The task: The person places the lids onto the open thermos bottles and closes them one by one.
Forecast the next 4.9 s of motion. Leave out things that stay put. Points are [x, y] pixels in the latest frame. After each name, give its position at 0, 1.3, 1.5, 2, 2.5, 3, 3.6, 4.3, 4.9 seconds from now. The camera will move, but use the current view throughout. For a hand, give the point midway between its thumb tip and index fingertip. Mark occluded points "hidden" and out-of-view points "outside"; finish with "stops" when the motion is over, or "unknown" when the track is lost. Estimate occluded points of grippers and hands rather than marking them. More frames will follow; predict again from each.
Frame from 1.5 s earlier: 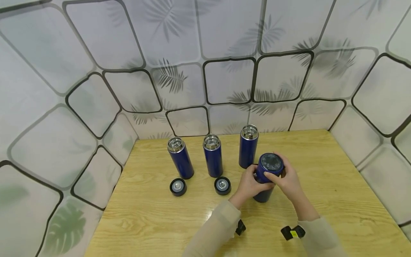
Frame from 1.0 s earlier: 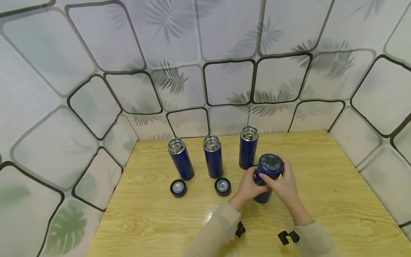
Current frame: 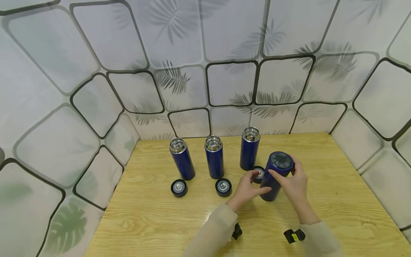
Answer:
blue thermos bottle with lid: [275, 177] [291, 154] [290, 152] stops
left hand: [264, 178] [250, 181] [248, 181] [248, 181] [246, 183] [244, 183] [244, 183] [245, 182] [246, 178]
right hand: [279, 163] [296, 137] [296, 135] [297, 133] [301, 148] [284, 166] [269, 173] [259, 175] [257, 175]

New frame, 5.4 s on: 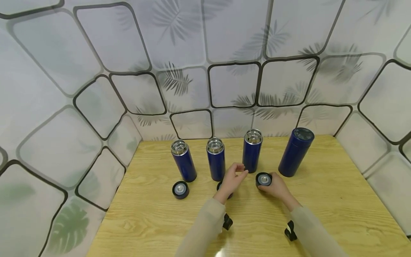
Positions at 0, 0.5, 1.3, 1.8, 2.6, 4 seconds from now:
blue thermos bottle: [252, 151] [252, 151] [252, 152] [255, 163] [251, 182] [250, 182]
blue and black thermos lid: [264, 181] [267, 187] [271, 189] [274, 189] [278, 178] [272, 166]
left hand: [246, 168] [249, 148] [253, 143] [257, 153] [253, 171] [253, 171]
right hand: [263, 181] [266, 186] [271, 187] [274, 187] [277, 175] [268, 165]

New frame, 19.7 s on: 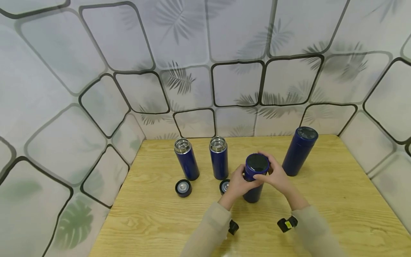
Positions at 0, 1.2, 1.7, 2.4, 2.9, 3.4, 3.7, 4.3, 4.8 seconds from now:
blue thermos bottle: [254, 182] [254, 182] [254, 182] [254, 183] [254, 183] [255, 181] [256, 177] [265, 158] [267, 154]
blue and black thermos lid: [258, 164] [258, 165] [257, 164] [257, 165] [257, 165] [257, 165] [259, 160] [269, 141] [271, 137]
left hand: [257, 173] [256, 175] [257, 173] [257, 175] [256, 177] [249, 180] [246, 181] [240, 182] [239, 182]
right hand: [256, 163] [255, 164] [257, 163] [257, 164] [256, 166] [255, 167] [257, 162] [267, 143] [269, 138]

